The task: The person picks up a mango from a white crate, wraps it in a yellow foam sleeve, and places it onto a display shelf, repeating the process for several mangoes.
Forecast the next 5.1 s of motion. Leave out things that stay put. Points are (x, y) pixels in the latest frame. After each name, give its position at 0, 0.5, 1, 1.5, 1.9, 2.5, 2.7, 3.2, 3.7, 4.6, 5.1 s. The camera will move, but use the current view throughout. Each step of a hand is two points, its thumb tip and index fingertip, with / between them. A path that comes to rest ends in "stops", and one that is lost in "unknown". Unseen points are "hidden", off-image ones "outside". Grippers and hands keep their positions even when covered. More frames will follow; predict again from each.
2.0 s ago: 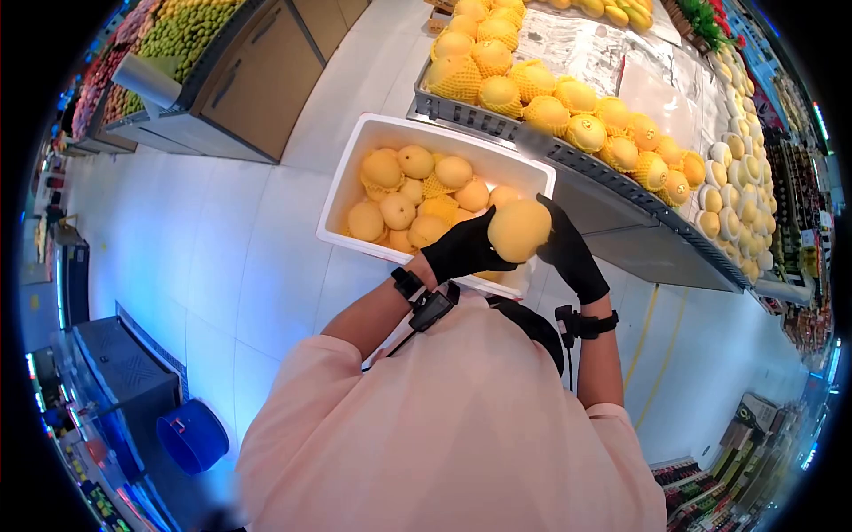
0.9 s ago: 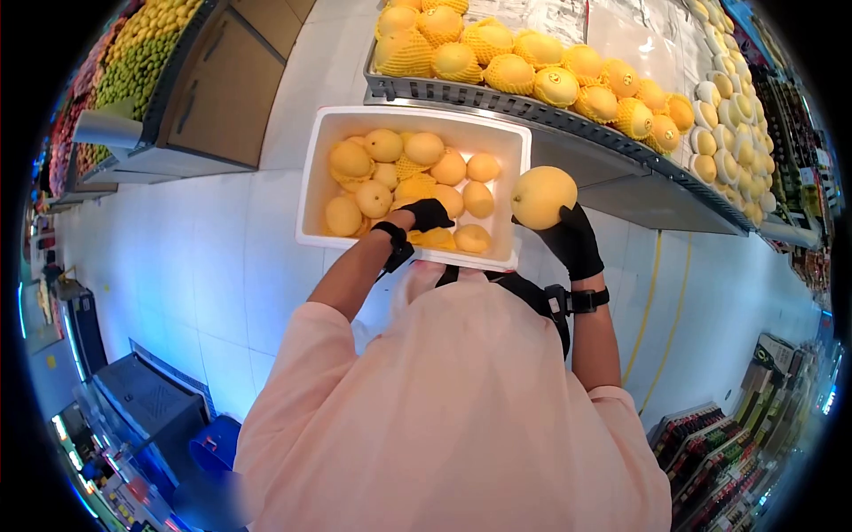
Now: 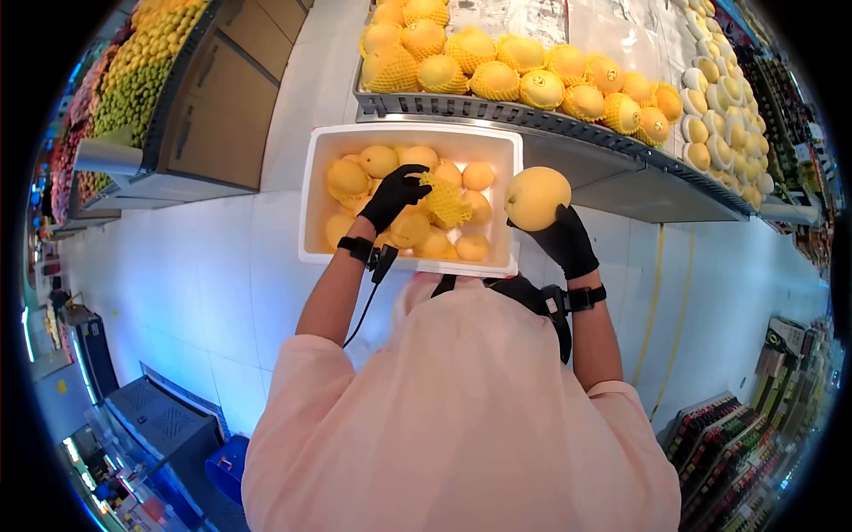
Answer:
large yellow mango: (538, 198) (519, 193) (523, 187) (529, 188) (529, 193) (517, 185) (530, 187) (523, 193) (531, 190) (509, 201) (501, 211)
yellow foam net sleeve: (446, 201) (451, 184) (450, 194) (443, 183) (450, 178) (478, 190) (491, 188) (492, 194) (512, 190) (489, 216) (487, 228)
left hand: (429, 188)/(428, 176) (421, 172)/(423, 162) (429, 198)/(433, 163) (424, 169)/(416, 159) (432, 178)/(433, 172) (489, 202)/(484, 164) (488, 201)/(480, 161) (488, 209)/(492, 169) (502, 215)/(523, 176) (493, 233)/(499, 173) (491, 225)/(488, 182)
right hand: (562, 205)/(533, 185) (501, 218)/(507, 184) (492, 207)/(520, 174) (554, 193)/(521, 175) (549, 201)/(521, 182) (537, 194)/(507, 180) (548, 195)/(516, 179) (536, 203)/(520, 182) (510, 203)/(539, 178) (512, 220)/(511, 198) (500, 237)/(505, 193)

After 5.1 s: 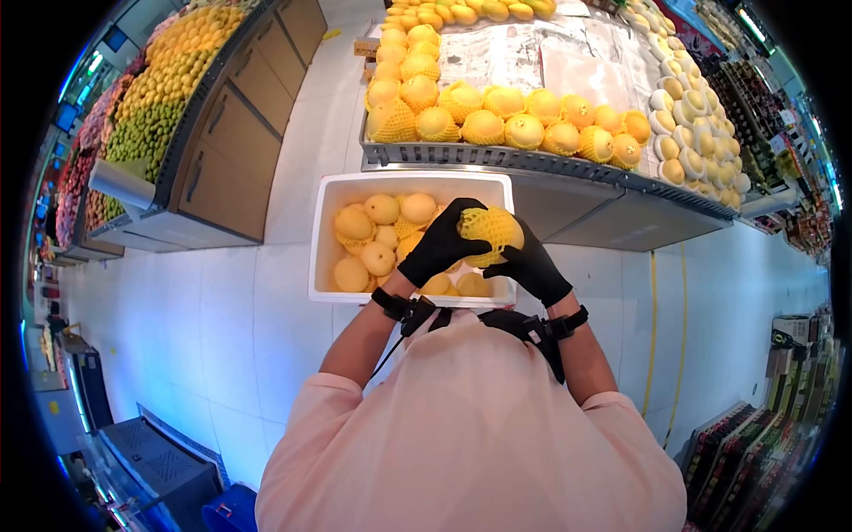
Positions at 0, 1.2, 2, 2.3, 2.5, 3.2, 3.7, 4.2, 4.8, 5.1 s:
large yellow mango: (495, 233) (476, 213) (495, 213) (489, 213) (505, 219) (549, 219) (569, 213) (570, 215) (551, 232) (542, 228)
yellow foam net sleeve: (485, 234) (460, 214) (480, 211) (481, 214) (498, 221) (544, 219) (565, 216) (567, 217) (547, 238) (539, 234)
left hand: (488, 244)/(482, 209) (438, 208)/(467, 205) (462, 192)/(480, 181) (474, 202)/(487, 196) (480, 197)/(501, 198) (529, 196)/(541, 200) (547, 194)/(556, 198) (546, 194)/(552, 198) (522, 214)/(539, 210) (510, 204)/(529, 205)
right hand: (496, 255)/(498, 218) (494, 257)/(507, 187) (473, 240)/(515, 187) (497, 253)/(528, 179) (511, 254)/(520, 175) (558, 243)/(560, 188) (580, 232)/(583, 181) (581, 234)/(577, 186) (568, 255)/(550, 204) (560, 241)/(542, 204)

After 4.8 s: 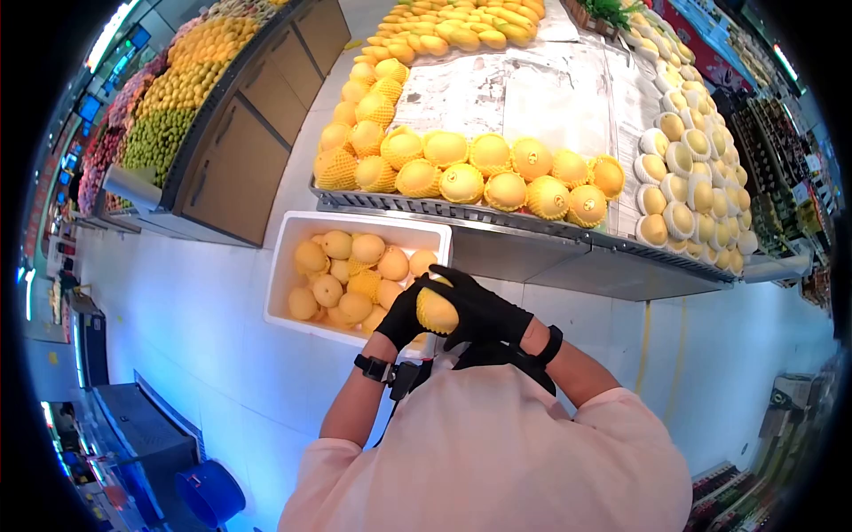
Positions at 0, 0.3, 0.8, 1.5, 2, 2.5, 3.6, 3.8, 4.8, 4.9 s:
large yellow mango: (439, 306) (430, 302) (418, 117) (390, 114) (395, 111) (390, 113) (392, 114) (392, 113) (425, 97) (425, 97)
yellow foam net sleeve: (434, 311) (426, 308) (416, 122) (390, 119) (396, 118) (390, 119) (392, 119) (394, 119) (424, 99) (424, 99)
left hand: (422, 280)/(442, 278) (409, 270)/(434, 270) (366, 256)/(399, 253) (355, 302)/(375, 291) (345, 304)/(366, 293) (344, 318)/(363, 305) (351, 323)/(357, 336) (349, 325)/(353, 337) (366, 328)/(369, 338) (361, 326)/(365, 336)
right hand: (448, 334)/(425, 283) (434, 321)/(412, 284) (425, 133)/(410, 96) (390, 127)/(382, 102) (405, 120)/(393, 99) (388, 130)/(378, 103) (399, 124)/(388, 100) (400, 115)/(397, 90) (447, 114)/(448, 90) (442, 103)/(439, 78)

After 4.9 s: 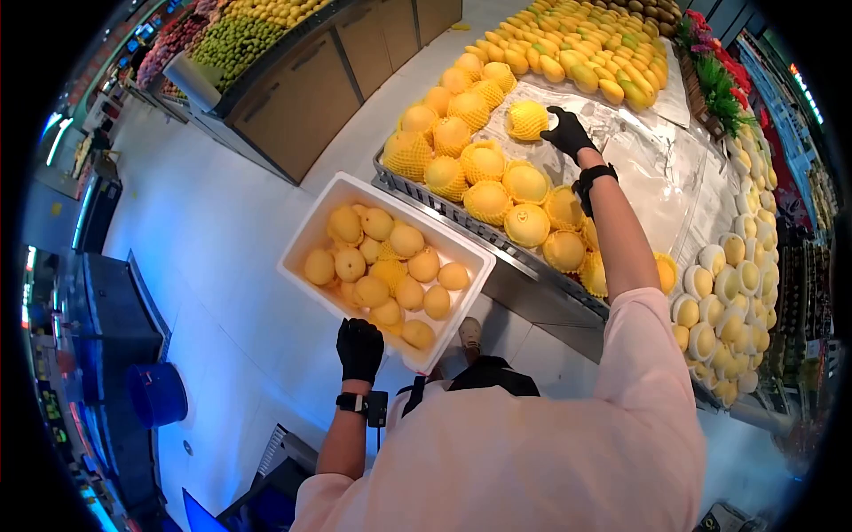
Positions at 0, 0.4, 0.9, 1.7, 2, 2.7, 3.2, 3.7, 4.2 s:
large yellow mango: (527, 120) (521, 123) (506, 123) (494, 125) (495, 122) (488, 125) stops
yellow foam net sleeve: (526, 122) (521, 128) (505, 127) (494, 130) (496, 127) (490, 131) stops
left hand: (373, 323)/(374, 334) (357, 317)/(367, 329) (373, 305)/(383, 318) (372, 322)/(382, 334) (381, 322)/(388, 331) (376, 319)/(383, 335) (350, 317)/(355, 333) (332, 331)/(330, 336) (326, 341)/(324, 346)
right hand: (542, 136)/(548, 110) (525, 132)/(512, 100) (505, 133)/(498, 105) (497, 140)/(482, 111) (493, 133)/(485, 105) (486, 113)/(496, 98) (525, 126)/(526, 135) (492, 301)/(488, 303) (477, 361)/(473, 365)

